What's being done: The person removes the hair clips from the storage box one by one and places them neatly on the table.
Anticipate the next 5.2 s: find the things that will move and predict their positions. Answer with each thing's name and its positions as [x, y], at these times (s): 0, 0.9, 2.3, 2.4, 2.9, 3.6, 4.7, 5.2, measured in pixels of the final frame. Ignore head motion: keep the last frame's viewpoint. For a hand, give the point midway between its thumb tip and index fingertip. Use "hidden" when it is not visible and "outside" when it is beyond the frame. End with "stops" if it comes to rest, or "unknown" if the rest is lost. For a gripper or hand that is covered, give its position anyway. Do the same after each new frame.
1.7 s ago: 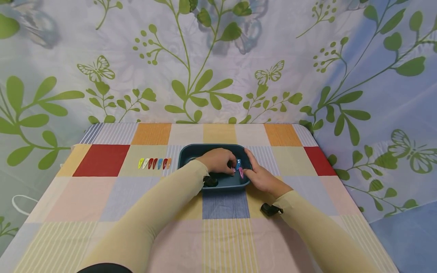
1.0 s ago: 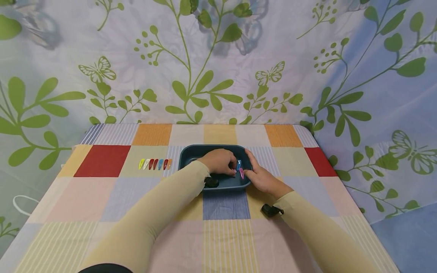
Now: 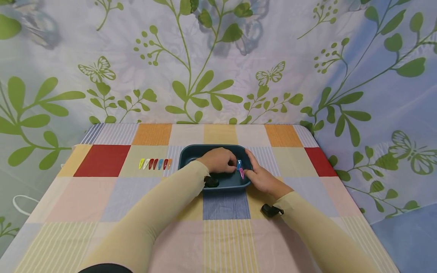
light pink hair clip: hidden [235, 159] [213, 142] [205, 141] [162, 143] [132, 160] [135, 162] [135, 162]
left hand: [239, 169] [240, 160] [219, 141] [212, 140] [167, 143] [138, 158] [140, 162] [141, 162]

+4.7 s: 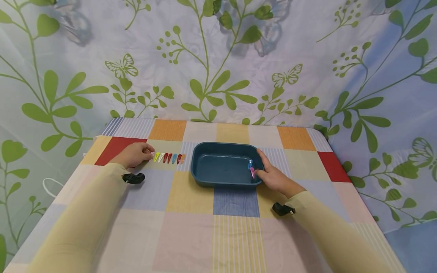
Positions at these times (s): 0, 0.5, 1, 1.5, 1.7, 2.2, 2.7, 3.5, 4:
left hand: [156, 156] [156, 156] [156, 157] [157, 156] [156, 156] [155, 151] [162, 138] [230, 147] [246, 154]

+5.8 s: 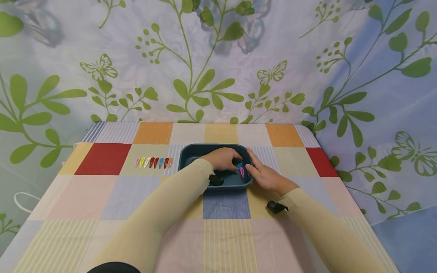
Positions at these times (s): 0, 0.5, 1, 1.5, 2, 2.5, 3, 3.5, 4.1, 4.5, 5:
blue hair clip: [240, 165] [238, 166] [238, 165] [237, 164] [236, 163] [237, 163] [239, 159] [241, 153] [239, 147] [237, 137] [225, 124]
left hand: [244, 166] [243, 168] [242, 167] [241, 166] [239, 164] [241, 162] [241, 160] [242, 156] [243, 150] [240, 142] [228, 129]

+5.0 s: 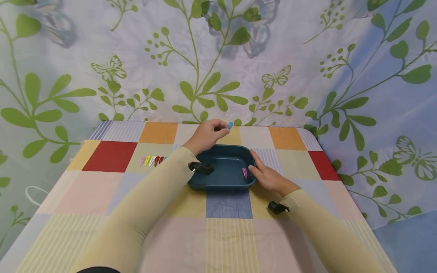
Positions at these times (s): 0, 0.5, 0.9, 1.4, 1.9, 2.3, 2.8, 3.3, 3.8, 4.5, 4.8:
blue hair clip: [230, 125] [199, 122] [169, 128] [142, 141] [135, 150] [136, 153] [137, 156] stops
left hand: [233, 130] [201, 127] [173, 128] [146, 141] [139, 153] [140, 155] [140, 157] stops

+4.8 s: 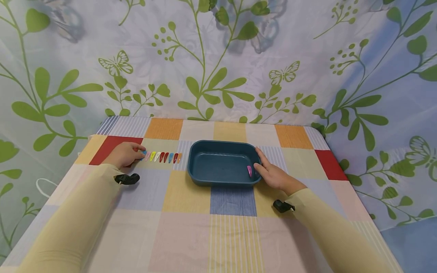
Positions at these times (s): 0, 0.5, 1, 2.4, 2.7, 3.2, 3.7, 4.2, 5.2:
left hand: [148, 155] [146, 155] [147, 156] [223, 148] [236, 153] [245, 155] [250, 156] [252, 158] [251, 166]

